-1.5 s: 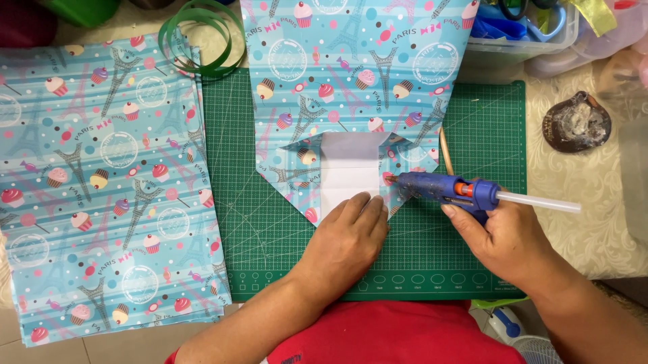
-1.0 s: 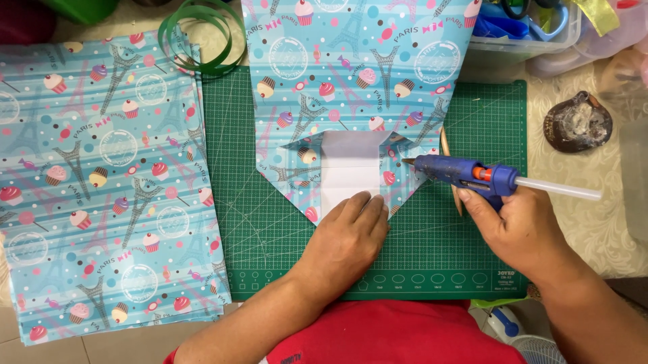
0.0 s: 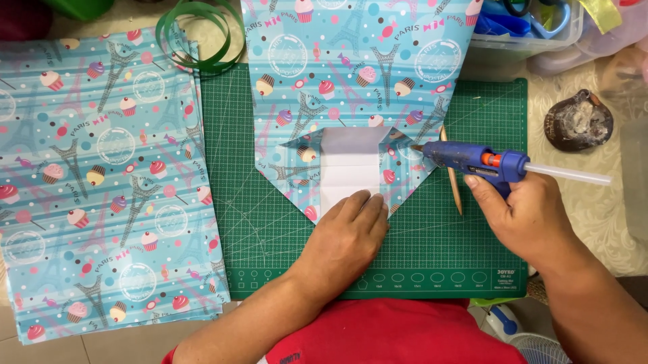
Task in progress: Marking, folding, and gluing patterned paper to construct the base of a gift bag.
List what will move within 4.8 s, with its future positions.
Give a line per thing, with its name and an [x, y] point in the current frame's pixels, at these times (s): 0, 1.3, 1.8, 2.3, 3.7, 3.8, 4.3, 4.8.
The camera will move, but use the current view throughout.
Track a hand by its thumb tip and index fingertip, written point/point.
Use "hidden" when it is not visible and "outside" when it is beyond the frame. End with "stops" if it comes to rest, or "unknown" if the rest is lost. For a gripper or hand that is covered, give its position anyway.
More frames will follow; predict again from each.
blue hot glue gun: [481, 163] [447, 157] [446, 165] [449, 184] [478, 166] [476, 168] [468, 178] [468, 169]
right hand: [475, 183]/[500, 208] [444, 179]/[463, 178] [443, 186]/[458, 190] [444, 203]/[459, 201] [473, 190]/[500, 206] [472, 193]/[494, 209] [462, 201]/[491, 224] [460, 190]/[463, 202]

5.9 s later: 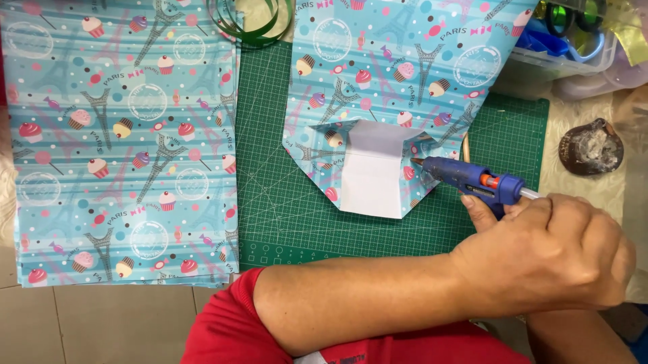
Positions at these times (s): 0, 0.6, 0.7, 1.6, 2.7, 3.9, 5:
blue hot glue gun: [477, 181] [475, 186] [476, 186] [491, 166] [474, 179] [501, 180] [504, 183]
left hand: [607, 240]/[587, 250] [609, 242]/[587, 248] [610, 242]/[588, 248] [479, 265]/[459, 279] [599, 230]/[583, 243] [307, 196]/[320, 191] [313, 193]/[323, 202]
right hand: [410, 179]/[424, 203] [370, 212]/[386, 249] [381, 212]/[397, 249] [483, 187]/[470, 182] [467, 191]/[472, 202] [492, 203]/[502, 225] [492, 206]/[523, 235]

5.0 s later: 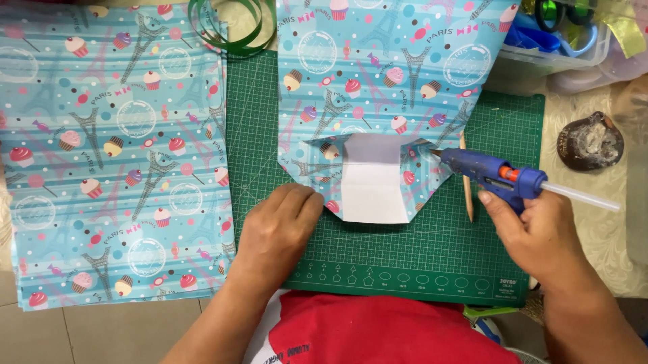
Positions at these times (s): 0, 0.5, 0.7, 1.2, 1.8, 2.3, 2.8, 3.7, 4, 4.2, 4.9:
blue hot glue gun: [498, 176] [428, 184] [403, 176] [382, 163] [376, 164] [406, 183] [411, 188] [407, 179] [396, 165] [384, 163] [412, 189]
left hand: [302, 195]/[314, 204] [317, 210]/[319, 189] [327, 217]/[328, 185] stops
right hand: [487, 199]/[519, 228] [425, 211]/[428, 206] [404, 200]/[419, 196] [382, 186]/[396, 171] [376, 186]/[380, 160] [408, 210]/[428, 212] [412, 214]/[426, 215] [407, 207]/[420, 196] [393, 188]/[405, 179] [385, 184]/[399, 176] [411, 212]/[420, 200]

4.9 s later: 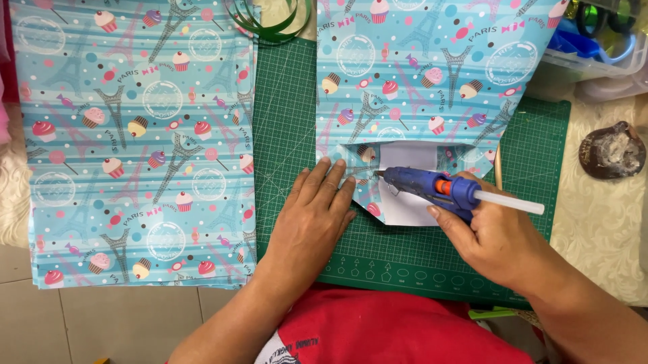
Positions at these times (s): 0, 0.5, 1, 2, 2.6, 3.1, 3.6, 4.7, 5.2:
blue hot glue gun: [436, 189] [435, 184] [419, 163] [429, 169] outside outside [640, 179] stops
blue patterned paper gift bag: [416, 94] [416, 94] [416, 94] [416, 94] [416, 94] [416, 94] [418, 87] [403, 95] [402, 95]
left hand: [353, 209]/[352, 180] [353, 209]/[352, 180] [352, 211]/[351, 180] [352, 211]/[352, 180] [351, 211]/[353, 185] [357, 218]/[362, 139] [402, 182]/[405, 119] [414, 220]/[395, 153] [413, 228]/[392, 156]
right hand: [435, 211]/[443, 200] [435, 209]/[452, 211] [418, 185]/[425, 169] [430, 196]/[446, 207] [644, 208]/[633, 206] [621, 189]/outside outside [455, 193]/[443, 157] [453, 192]/[439, 158]

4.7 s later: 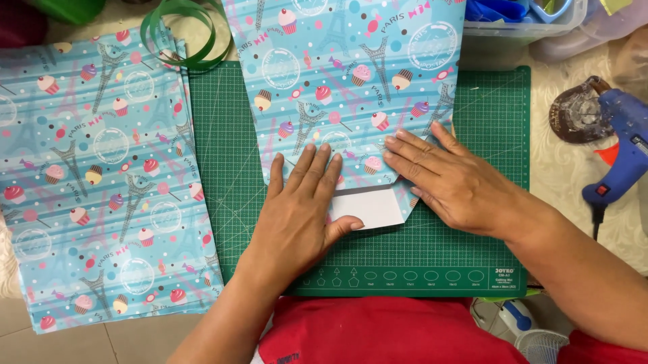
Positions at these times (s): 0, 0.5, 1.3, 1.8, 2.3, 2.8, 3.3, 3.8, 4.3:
wooden stick: [454, 130] [454, 130] [454, 130] [454, 130] [454, 130] [454, 130] [494, 151] [501, 146] [433, 188]
left hand: [363, 224]/[338, 158] [365, 232]/[338, 161] [389, 247]/[362, 174] [409, 249]/[362, 174] [357, 212]/[320, 158] [324, 215]/[298, 157] [407, 254]/[393, 189] [446, 254]/[409, 165] [435, 270]/[410, 184]
right hand: [411, 187]/[385, 155] [409, 186]/[383, 156] [397, 216]/[388, 177] [395, 204]/[392, 166] [408, 186]/[405, 153] [493, 171]/[497, 161] [511, 197]/[509, 183] [499, 145]/[499, 136] [438, 186]/[431, 178]

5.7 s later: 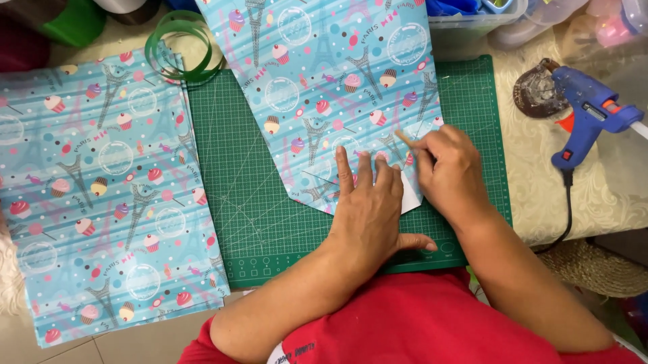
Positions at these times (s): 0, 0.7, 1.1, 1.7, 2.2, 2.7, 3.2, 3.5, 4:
wooden stick: [415, 147] [425, 136] [429, 128] [422, 145] [409, 167] [399, 154] [404, 162] [406, 158] [414, 138]
right hand: [418, 146]/[425, 158] [430, 135]/[434, 143] [435, 128]/[438, 134] [420, 145]/[422, 136] [412, 167]/[406, 162] [405, 154]/[402, 156] [410, 158]/[414, 172] [410, 154]/[410, 163] [421, 135]/[426, 146]

